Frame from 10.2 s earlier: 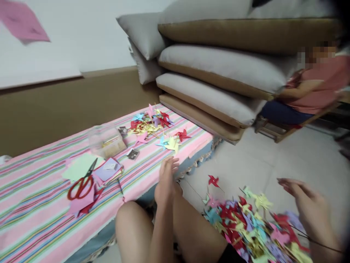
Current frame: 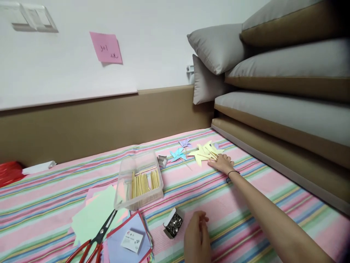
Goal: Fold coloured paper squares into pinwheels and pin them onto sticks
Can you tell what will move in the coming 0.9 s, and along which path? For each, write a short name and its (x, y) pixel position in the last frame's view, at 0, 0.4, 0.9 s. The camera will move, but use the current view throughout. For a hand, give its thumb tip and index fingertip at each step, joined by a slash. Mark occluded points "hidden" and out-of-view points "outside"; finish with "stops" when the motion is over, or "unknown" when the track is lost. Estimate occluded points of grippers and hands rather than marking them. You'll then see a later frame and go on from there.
small bunch of pale yellow paper pinwheels: (206, 153) (205, 145) (184, 141)
left hand: (203, 219)/(207, 216) (204, 219)/(209, 219) (208, 220)/(213, 223)
right hand: (209, 160)/(218, 157) (210, 153)/(213, 154) (183, 152)/(186, 150)

